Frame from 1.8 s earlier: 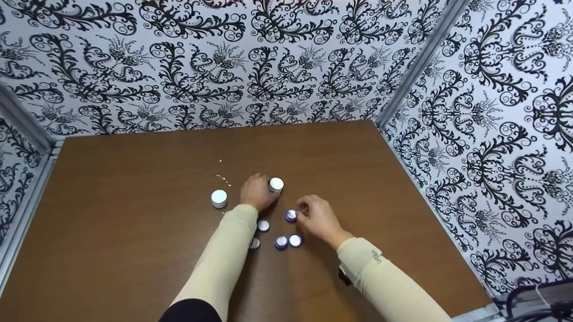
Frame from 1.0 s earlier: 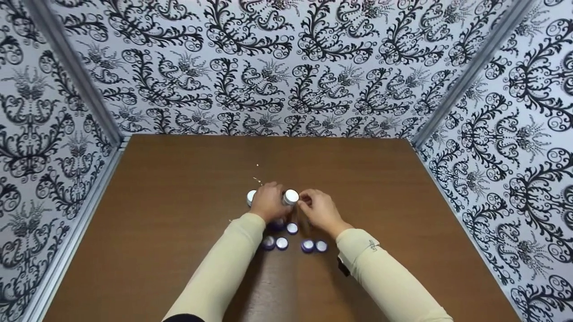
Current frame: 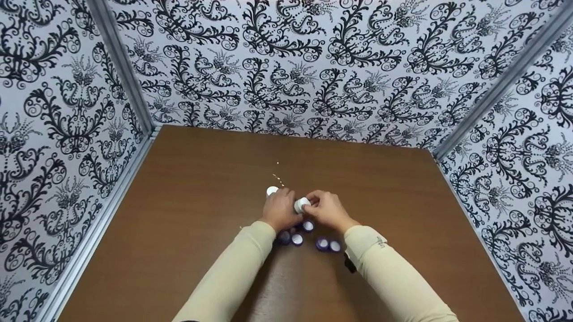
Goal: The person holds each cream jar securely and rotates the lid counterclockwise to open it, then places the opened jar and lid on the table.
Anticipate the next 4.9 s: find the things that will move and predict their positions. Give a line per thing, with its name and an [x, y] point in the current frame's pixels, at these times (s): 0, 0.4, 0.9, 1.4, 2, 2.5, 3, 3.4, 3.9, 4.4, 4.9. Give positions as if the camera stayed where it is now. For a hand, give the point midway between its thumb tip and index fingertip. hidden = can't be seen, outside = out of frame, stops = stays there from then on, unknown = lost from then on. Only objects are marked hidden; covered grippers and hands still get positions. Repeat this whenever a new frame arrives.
small white cream jar: [297, 207] [301, 207] [303, 207] stops
white jar lid: [304, 204] [308, 204] [309, 205] [310, 205] stops
left hand: [298, 211] [304, 213] [307, 214] stops
right hand: [306, 207] [312, 207] stops

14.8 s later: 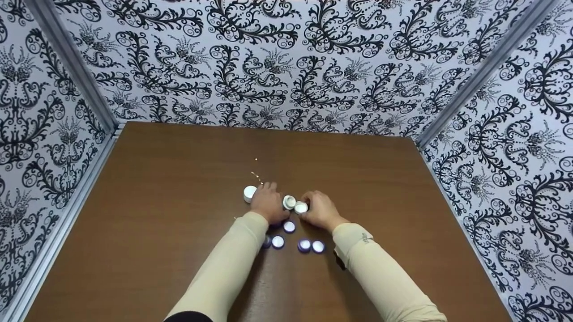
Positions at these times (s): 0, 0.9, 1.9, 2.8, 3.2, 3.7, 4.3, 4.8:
left hand: [286, 208] [284, 211] [284, 211] [283, 211] [282, 207] [242, 199] [252, 201] [252, 200]

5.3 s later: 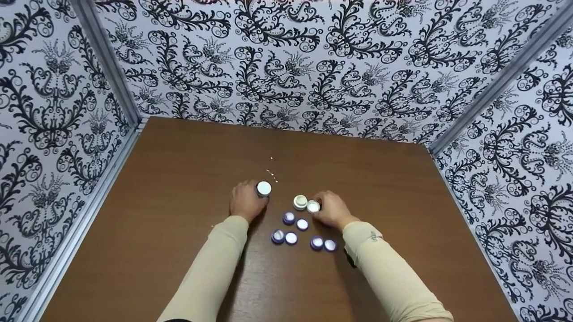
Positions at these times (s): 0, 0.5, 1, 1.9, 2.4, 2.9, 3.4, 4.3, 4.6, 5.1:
white jar lid: [264, 188] [260, 190] [266, 192] [271, 195] [271, 198] stops
left hand: [264, 194] [259, 197] [265, 199] [268, 202] [270, 204] [269, 206] stops
right hand: [315, 210] [317, 211] [290, 195] [275, 198] [275, 200] [274, 201] [275, 202] [274, 197] [274, 198] [274, 202]

